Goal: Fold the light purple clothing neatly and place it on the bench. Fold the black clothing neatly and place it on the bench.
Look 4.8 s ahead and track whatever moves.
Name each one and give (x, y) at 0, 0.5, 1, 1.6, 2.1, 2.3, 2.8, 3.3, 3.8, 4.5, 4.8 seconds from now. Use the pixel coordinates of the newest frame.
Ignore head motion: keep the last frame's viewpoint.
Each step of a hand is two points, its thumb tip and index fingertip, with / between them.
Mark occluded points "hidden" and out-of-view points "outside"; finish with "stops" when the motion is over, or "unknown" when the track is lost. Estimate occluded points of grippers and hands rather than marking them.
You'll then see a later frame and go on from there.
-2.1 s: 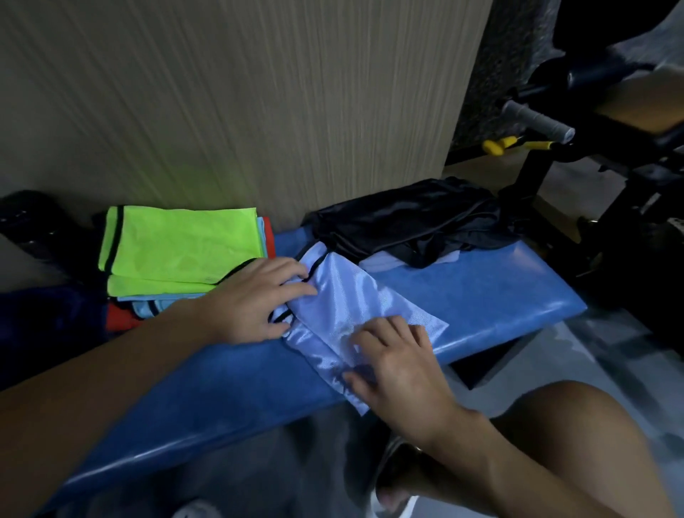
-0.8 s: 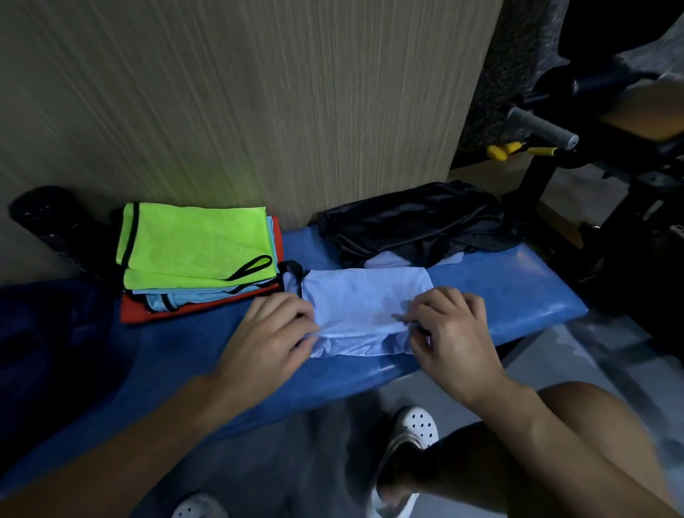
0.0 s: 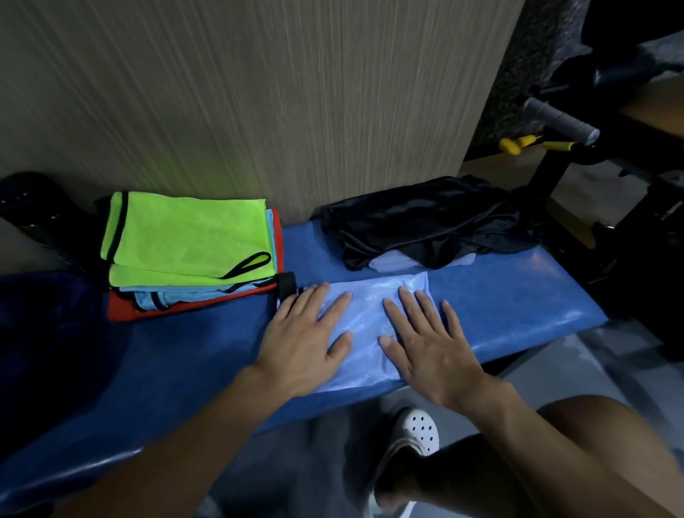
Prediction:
light purple garment with black trim: (363, 331) (317, 370) (304, 372) (300, 383) (213, 284) (169, 219) (181, 230) (169, 224) stops
black garment: (430, 220) (430, 220) (430, 220) (430, 220) (430, 220) (430, 220) (430, 220) (430, 220) (430, 215) (344, 222) (311, 335)
left hand: (344, 332)/(340, 296) (294, 381)/(276, 334) (277, 368)/(257, 303) (267, 383)/(234, 312) (165, 263)/(111, 201) (117, 192)/(72, 128) (144, 225)/(144, 230) (308, 205)/(309, 203) (350, 225)/(352, 226) (252, 97)/(258, 112) (102, 116)/(149, 151)
right hand: (393, 339)/(390, 294) (343, 337)/(357, 287) (336, 341)/(357, 272) (338, 341)/(352, 321) (277, 258)/(302, 213) (222, 200)/(260, 164) (221, 232)/(233, 213) (375, 237)/(384, 216) (411, 218)/(408, 221) (450, 135)/(452, 151) (406, 86)/(404, 142)

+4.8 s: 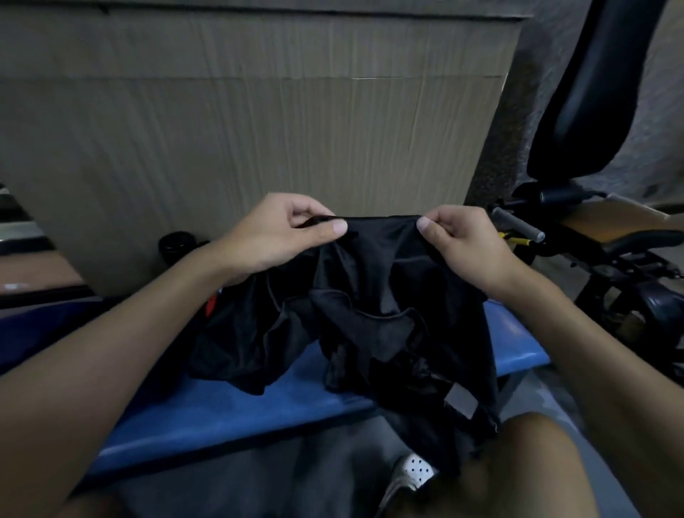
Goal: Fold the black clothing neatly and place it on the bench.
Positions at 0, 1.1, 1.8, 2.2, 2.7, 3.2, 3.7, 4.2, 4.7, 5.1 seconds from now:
black garment: (369, 320) (366, 361) (331, 335) (345, 365) (371, 351) (346, 339) (386, 352) (423, 352) (485, 364) (488, 361)
left hand: (342, 225)/(339, 233) (375, 247)/(378, 242) (307, 175)/(321, 178) (363, 269)/(354, 240) (366, 214)/(362, 234) (358, 203)/(346, 213) (403, 233)/(397, 242) (480, 209)/(488, 223) (543, 232)/(540, 218) (491, 203)/(488, 228)
right hand: (419, 219)/(418, 236) (381, 211)/(389, 226) (354, 278)/(355, 283) (377, 219)/(376, 224) (426, 220)/(429, 220) (409, 219)/(408, 216) (456, 196)/(452, 209) (545, 233)/(542, 227) (562, 236)/(568, 231) (576, 222)/(549, 232)

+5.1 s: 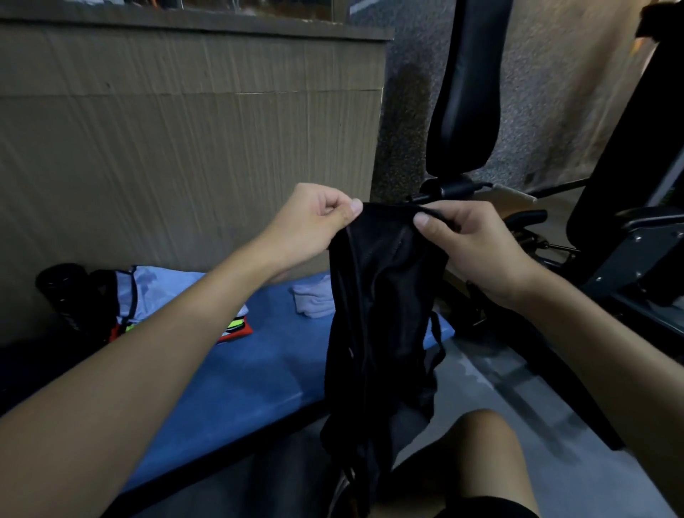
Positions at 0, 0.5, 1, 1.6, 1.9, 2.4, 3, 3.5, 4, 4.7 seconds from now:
black garment: (383, 342) (336, 347) (288, 354) (291, 348) (291, 352) (290, 358) (320, 339) (314, 340) (266, 357) (283, 348)
left hand: (356, 205)/(358, 227) (307, 220)/(311, 226) (277, 203)/(267, 237) (270, 212)/(280, 229) (270, 213)/(282, 240) (301, 254)/(286, 280) (279, 316)/(281, 328) (229, 291)/(242, 294) (259, 268)/(256, 252) (266, 237)/(257, 251)
right hand: (418, 214)/(403, 225) (346, 199)/(360, 230) (302, 200)/(306, 217) (301, 234)/(313, 229) (315, 236)/(314, 225) (292, 228)/(296, 212) (352, 179)/(361, 193) (353, 193)/(366, 207) (285, 234)/(302, 250) (277, 227)/(295, 243)

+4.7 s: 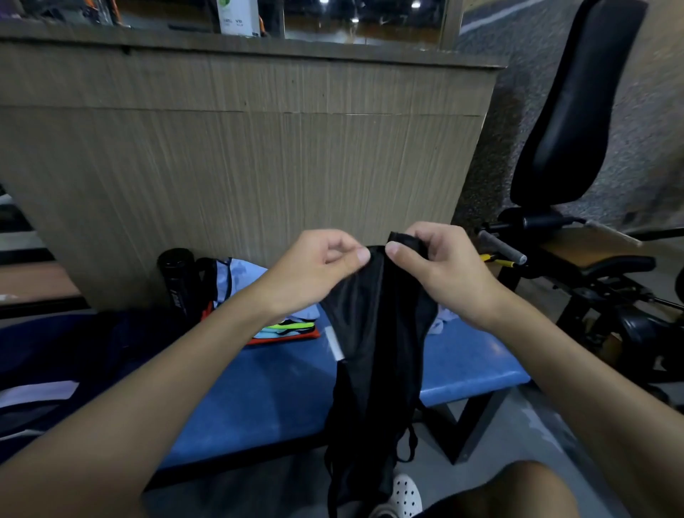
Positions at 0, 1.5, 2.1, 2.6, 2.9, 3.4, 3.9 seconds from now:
black garment: (376, 363) (375, 362) (354, 366) (366, 359) (383, 353) (374, 359) (387, 360)
left hand: (376, 253)/(360, 265) (373, 231)/(354, 253) (371, 212)/(343, 236) (363, 256)/(359, 243) (368, 236)/(356, 249) (369, 246)/(357, 255) (355, 234)/(360, 226)
right hand: (385, 245)/(401, 263) (394, 248)/(405, 264) (372, 267)/(373, 277) (400, 236)/(416, 255) (393, 255)/(402, 269) (398, 241)/(414, 258) (415, 238)/(427, 233)

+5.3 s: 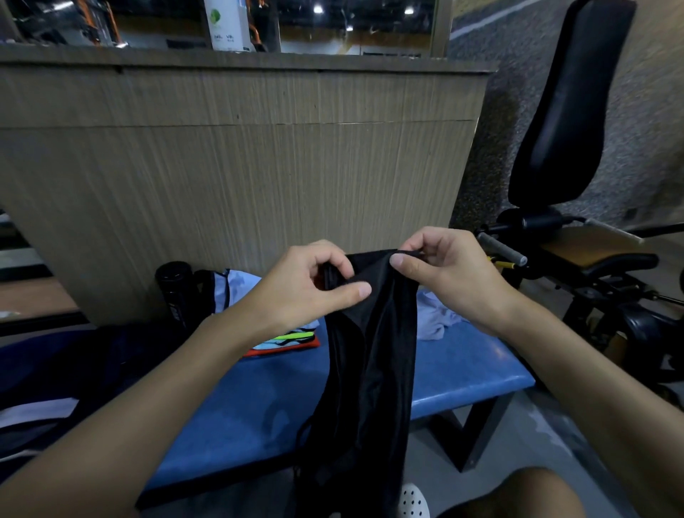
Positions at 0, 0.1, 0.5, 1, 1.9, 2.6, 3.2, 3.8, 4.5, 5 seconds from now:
black garment: (363, 385) (372, 384) (398, 372) (373, 372) (380, 374) (395, 371) (402, 370) (390, 363) (331, 338) (392, 367)
left hand: (371, 285)/(356, 280) (372, 291)/(353, 282) (366, 281)/(350, 285) (350, 252)/(346, 254) (359, 247)/(347, 231) (361, 254)/(343, 231) (390, 276)/(388, 283) (372, 314)/(364, 324) (293, 277)/(295, 270) (394, 321)/(389, 321)
right hand: (392, 258)/(397, 265) (393, 255)/(399, 262) (404, 251)/(411, 259) (407, 268)/(420, 259) (418, 262)/(404, 251) (394, 262)/(391, 252) (395, 256)/(417, 260) (397, 221)/(431, 245) (436, 230)/(459, 258) (464, 294)/(477, 306)

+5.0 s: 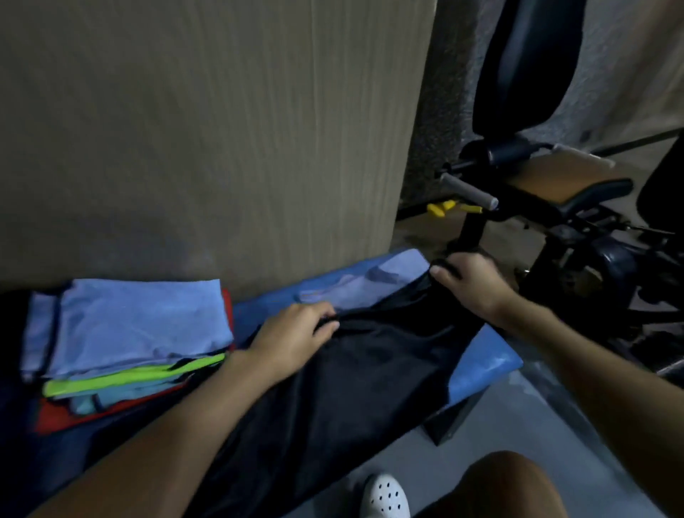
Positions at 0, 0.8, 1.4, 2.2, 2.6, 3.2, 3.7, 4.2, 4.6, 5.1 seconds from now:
black garment: (342, 390) (285, 419) (284, 418) (247, 434) (250, 428) (253, 424) (271, 414) (254, 428) (232, 435) (225, 438)
left hand: (339, 324)/(333, 321) (355, 386)/(355, 371) (79, 499)/(55, 471) (62, 493)/(71, 472) (62, 485)/(69, 457) (85, 463)/(88, 442) (115, 444)/(114, 436) (95, 449)/(95, 439) (93, 449)/(99, 442) (105, 464)/(105, 455)
right hand: (432, 270)/(451, 285) (391, 367)/(406, 348) (179, 455)/(171, 429) (163, 470)/(152, 459) (165, 480)/(155, 482) (173, 446)/(167, 440) (191, 429)/(194, 417) (146, 494)/(142, 462) (137, 443)/(129, 437) (135, 455)/(116, 428)

